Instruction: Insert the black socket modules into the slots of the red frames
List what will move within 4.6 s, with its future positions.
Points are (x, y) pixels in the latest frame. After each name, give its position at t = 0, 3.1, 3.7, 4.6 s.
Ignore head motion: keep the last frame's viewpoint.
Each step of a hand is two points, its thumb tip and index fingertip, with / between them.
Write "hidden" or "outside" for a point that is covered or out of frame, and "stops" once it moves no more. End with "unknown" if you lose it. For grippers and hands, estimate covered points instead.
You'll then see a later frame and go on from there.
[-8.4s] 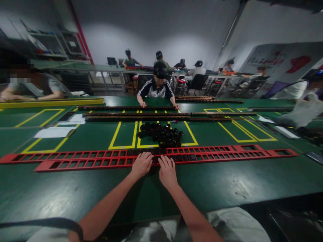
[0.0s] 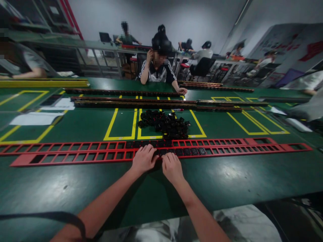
black socket module: hidden hidden (164, 136) (165, 145)
left hand: (157, 155)/(156, 151) (149, 159)/(155, 153) stops

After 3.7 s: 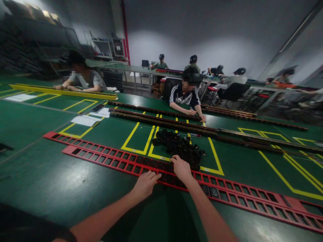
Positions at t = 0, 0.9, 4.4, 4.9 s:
black socket module: (173, 159) (171, 170) (159, 175) (159, 178)
left hand: (154, 180)/(161, 175) (154, 181)/(159, 174) (160, 181)/(160, 167) (161, 182)/(160, 170)
right hand: (175, 163)/(169, 160) (167, 174)/(169, 165) unknown

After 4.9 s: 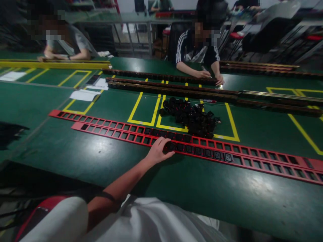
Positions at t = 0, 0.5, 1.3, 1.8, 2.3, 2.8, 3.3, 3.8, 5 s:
black socket module: (170, 147) (161, 144) stops
left hand: (172, 151)/(170, 140) (166, 147)/(162, 139) (159, 148)/(164, 138) (159, 146)/(163, 138) (159, 147)/(163, 139) stops

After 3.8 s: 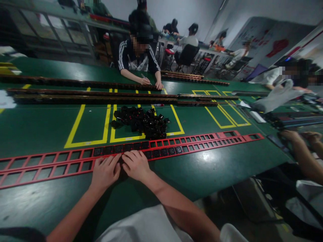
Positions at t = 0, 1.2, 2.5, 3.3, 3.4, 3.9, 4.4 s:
black socket module: hidden hidden hidden (159, 130) (163, 131) (133, 148) (114, 156)
left hand: (117, 163)/(121, 155) (119, 162)/(122, 154) (121, 161)/(122, 153) (122, 161)/(122, 153) (122, 161)/(122, 153) (120, 162)/(120, 154) (84, 161)/(82, 154)
right hand: (122, 163)/(121, 157) (124, 160)/(122, 156) (149, 135)/(146, 132) (160, 130)/(157, 126) (162, 132)/(162, 126) (132, 152)/(132, 141) (113, 160)/(107, 150)

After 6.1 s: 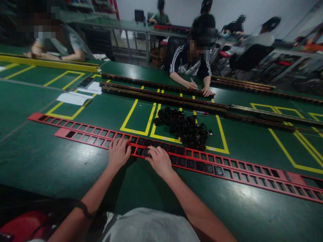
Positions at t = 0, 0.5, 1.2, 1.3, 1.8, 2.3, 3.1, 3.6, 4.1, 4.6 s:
left hand: (129, 146)/(130, 141) (129, 145)/(130, 141) (129, 146)/(130, 141) (129, 146)/(130, 141) (129, 147)/(130, 142) (143, 154)/(147, 151) (145, 154)/(148, 149) stops

